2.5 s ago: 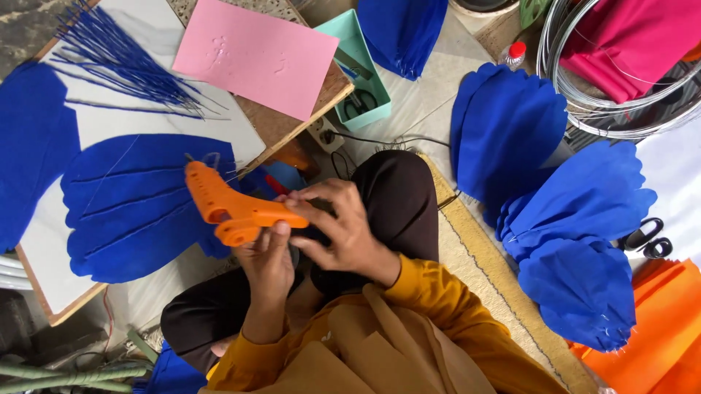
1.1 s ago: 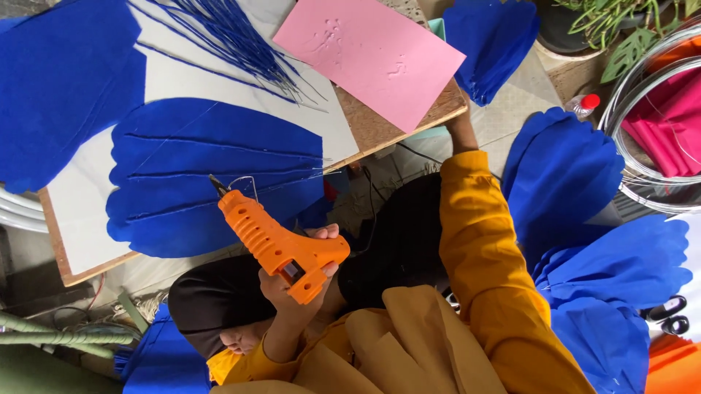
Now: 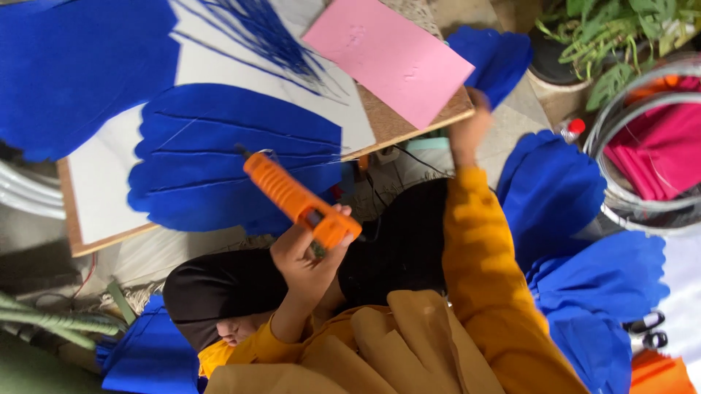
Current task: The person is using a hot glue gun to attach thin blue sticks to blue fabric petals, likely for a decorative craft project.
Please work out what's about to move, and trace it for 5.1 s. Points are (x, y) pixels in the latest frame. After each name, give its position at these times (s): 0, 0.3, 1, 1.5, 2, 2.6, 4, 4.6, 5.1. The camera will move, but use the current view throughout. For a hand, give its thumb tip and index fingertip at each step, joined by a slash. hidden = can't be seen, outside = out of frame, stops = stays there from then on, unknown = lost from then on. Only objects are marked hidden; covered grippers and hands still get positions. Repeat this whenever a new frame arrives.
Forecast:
orange hot glue gun: (298, 202) (299, 175) (278, 201) (252, 217) (265, 229) (277, 232) (280, 239) (301, 234) (307, 205)
teal plastic box: (427, 142) (427, 142) (427, 142) (427, 142) (435, 131) (448, 116) (445, 116) (429, 131) (428, 133)
left hand: (354, 232)/(342, 218) (347, 214)/(328, 195) (327, 227)/(301, 215) (319, 239)/(297, 225) (333, 252)/(307, 239) (348, 258)/(321, 243) (341, 264)/(320, 250) (355, 263)/(336, 249) (351, 222)/(341, 212)
right hand: (456, 94)/(463, 92) (422, 243)/(429, 252) (372, 223)/(370, 211) (468, 160)/(471, 154) (439, 150)/(459, 132) (460, 143)/(469, 124) (456, 142)/(458, 123) (455, 124)/(456, 112) (441, 49)/(447, 43)

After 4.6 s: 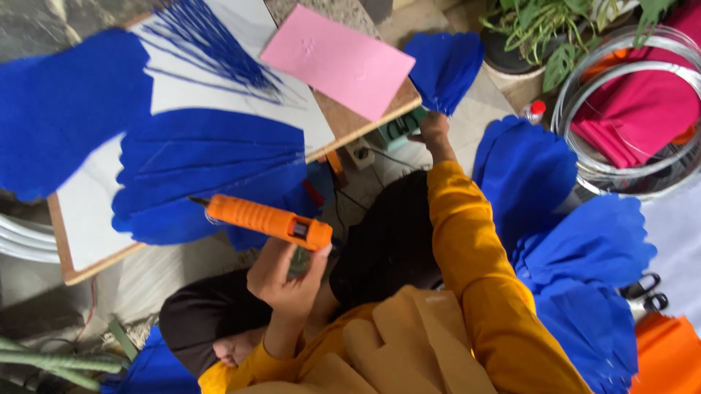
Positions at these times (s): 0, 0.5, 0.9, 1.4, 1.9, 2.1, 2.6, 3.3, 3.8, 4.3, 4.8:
orange hot glue gun: (269, 221) (270, 192) (251, 180) (225, 157) (225, 173) (226, 179) (277, 194) (277, 184) (274, 179) (255, 139) (375, 72)
translucent glue stick: hidden hidden (427, 43) (371, 176) (341, 189) (347, 193) (359, 221) (390, 211) (357, 200) (389, 212) (446, 172)
left hand: (324, 244)/(304, 231) (312, 203)/(302, 195) (297, 198)/(279, 185) (269, 184)/(264, 184) (266, 201)/(261, 206) (260, 201)/(246, 207) (277, 211)/(261, 216) (287, 210)/(270, 215) (289, 208)/(276, 218) (285, 189)/(273, 177) (244, 188)/(243, 187)
right hand: (424, 121)/(424, 110) (398, 54)/(402, 48) (449, 54)/(446, 53) (403, 185)/(410, 176) (363, 190)/(361, 185) (371, 188)/(365, 190) (357, 207)/(354, 199) (361, 189)/(351, 193) (351, 193)/(350, 192) (346, 229)/(351, 218) (339, 113)/(347, 81)

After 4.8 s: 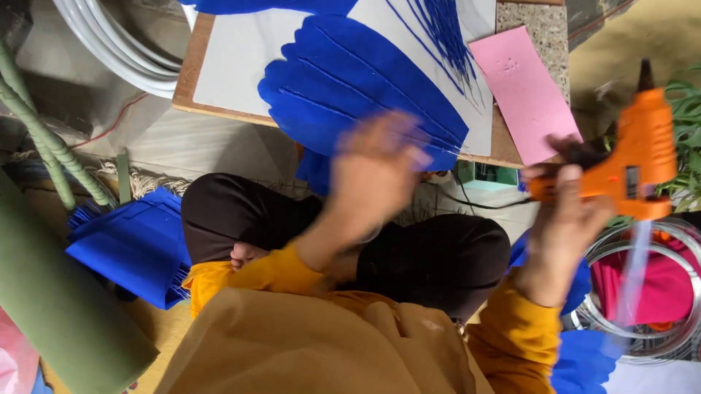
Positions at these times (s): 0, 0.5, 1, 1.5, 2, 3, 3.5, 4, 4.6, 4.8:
orange hot glue gun: (635, 159) (642, 136) (623, 167) (608, 169) (586, 138) (524, 101) (503, 103) (497, 98) (450, 95) (437, 93)
translucent glue stick: (633, 274) outside (699, 249) (686, 244) (681, 211) (632, 147) (611, 144) (605, 134) (576, 112) (567, 103)
blue fabric petal with stick ribs: (359, 90) (373, 77) (372, 82) (372, 82) (370, 70) (361, 65) (350, 78) (353, 74) (348, 74) (345, 72)
stack of plain blue fabric petals: (268, 5) (268, 5) outside outside (275, 6) stops
left hand: (417, 156)/(418, 155) (348, 96)/(338, 62) (280, 28)/(290, 6) (284, 5)/outside (427, 150)/(433, 161) (413, 135)/(422, 143) (386, 125)/(377, 131) (411, 138)/(407, 140) (400, 132)/(398, 139) (398, 133)/(397, 142)
right hand: (569, 164)/(582, 141) (593, 153)/(606, 129) (583, 182)/(595, 155) (571, 182)/(580, 155) (558, 163)/(568, 137) (500, 128)/(493, 131) (485, 129)/(478, 109) (480, 127)/(474, 107) (445, 127)/(437, 122) (434, 119)/(431, 124)

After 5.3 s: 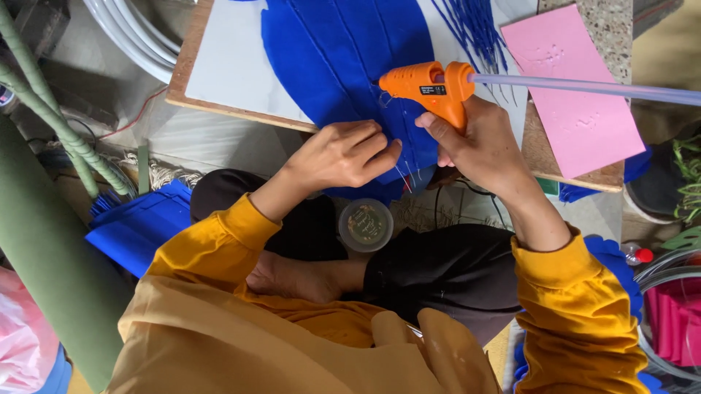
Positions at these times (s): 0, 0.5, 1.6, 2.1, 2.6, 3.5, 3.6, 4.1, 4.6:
orange hot glue gun: (433, 88) (416, 78) (432, 94) (443, 104) (456, 102) (435, 98) (428, 94) (422, 93) (421, 96)
translucent glue stick: (587, 88) (560, 18) (580, 11) (588, 28) (589, 54) (576, 60) (569, 54) (558, 36) (557, 35)
left hand: (385, 133)/(395, 147) (384, 138)/(384, 151) (382, 139)/(390, 142) (381, 137)/(389, 142) (412, 198)/(401, 176) (396, 167)/(396, 170) (396, 167)/(395, 172) (395, 170)/(392, 172) (391, 171)/(390, 172)
right hand: (427, 117)/(427, 128) (422, 112)/(424, 113) (427, 119)/(439, 117) (445, 129)/(457, 132) (454, 127)/(471, 150) (432, 124)/(458, 128) (423, 120)/(453, 127) (418, 118)/(443, 115) (417, 121)/(445, 125)

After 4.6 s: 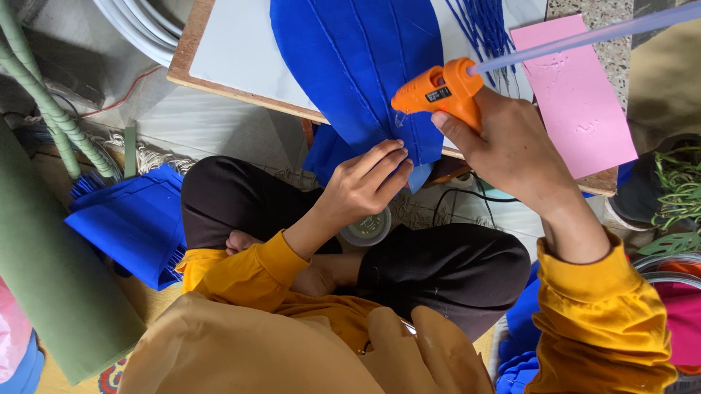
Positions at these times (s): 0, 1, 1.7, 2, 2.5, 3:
orange hot glue gun: (442, 92) (434, 77) (454, 100) (456, 98) (462, 108) (464, 113)
translucent glue stick: (585, 39) (565, 14) (603, 46) (605, 47) (604, 58) (606, 62)
left hand: (408, 165)/(407, 166) (406, 173)/(404, 167) (403, 153)/(411, 158) (411, 150)/(416, 153) (411, 159)/(411, 153) (413, 154)/(424, 159)
right hand: (438, 116)/(463, 122) (429, 105)/(455, 111) (454, 127)/(475, 133) (453, 124)/(472, 128) (460, 134)/(480, 133) (461, 140)/(481, 136)

